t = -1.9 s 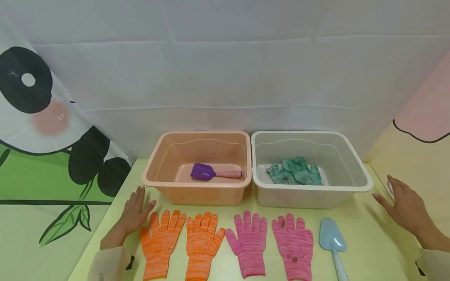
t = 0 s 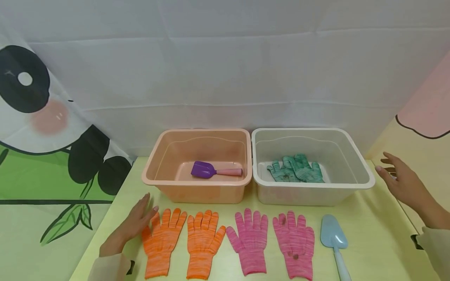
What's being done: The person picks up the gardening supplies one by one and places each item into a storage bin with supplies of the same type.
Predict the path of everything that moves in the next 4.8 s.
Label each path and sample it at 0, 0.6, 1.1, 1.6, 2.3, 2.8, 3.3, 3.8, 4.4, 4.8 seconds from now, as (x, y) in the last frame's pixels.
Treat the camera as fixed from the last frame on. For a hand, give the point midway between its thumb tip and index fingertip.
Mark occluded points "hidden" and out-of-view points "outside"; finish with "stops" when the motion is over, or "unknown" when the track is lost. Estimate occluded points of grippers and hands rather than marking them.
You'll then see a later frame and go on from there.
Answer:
left hand: (149, 200) (151, 204) (151, 209) (153, 214) (152, 217) (150, 222) (143, 229) (144, 230) stops
right hand: (372, 159) (365, 156) (360, 154) (356, 150) (350, 149) stops

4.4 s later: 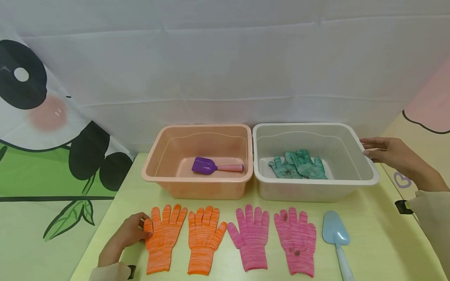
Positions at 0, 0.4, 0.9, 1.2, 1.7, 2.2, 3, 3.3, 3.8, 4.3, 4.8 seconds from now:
orange knit glove: (163, 237) (164, 236) (165, 232) (164, 230) (165, 227) (167, 225) (174, 223) (177, 222) (183, 221) (191, 221) (201, 220)
left hand: (146, 228) (148, 226) (150, 221) (152, 217) (154, 214) (157, 211) (163, 209) (167, 208) (175, 204) (182, 203) (193, 200)

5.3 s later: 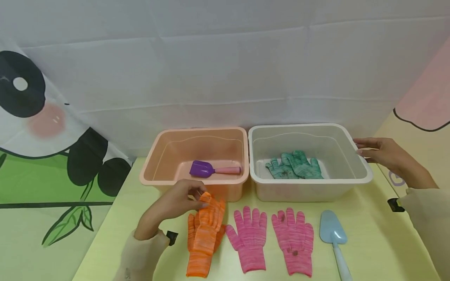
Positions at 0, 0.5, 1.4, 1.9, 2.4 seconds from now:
orange knit glove: (209, 222) (223, 221) (242, 218) (252, 218) (260, 216)
left hand: (202, 202) (215, 200) (237, 199) (246, 198) (256, 195)

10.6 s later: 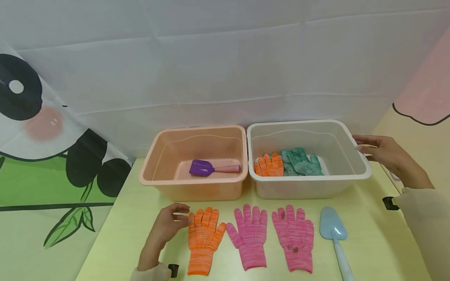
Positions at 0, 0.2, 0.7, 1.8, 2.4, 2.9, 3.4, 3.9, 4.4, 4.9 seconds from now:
orange knit glove: (203, 239) (203, 239) (203, 239) (207, 241) (207, 234) (206, 226) (210, 216) (220, 209) (235, 197) (244, 186)
left hand: (185, 214) (184, 218) (186, 224) (190, 231) (191, 225) (194, 219) (202, 211) (213, 202) (223, 192) (234, 182)

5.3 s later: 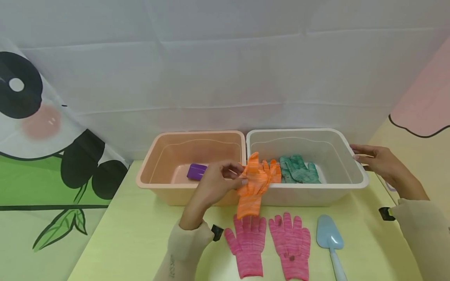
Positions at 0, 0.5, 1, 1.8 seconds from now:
orange knit glove: (254, 185) (263, 173) (269, 164) (280, 151)
left hand: (240, 178) (249, 166) (256, 157) (268, 142)

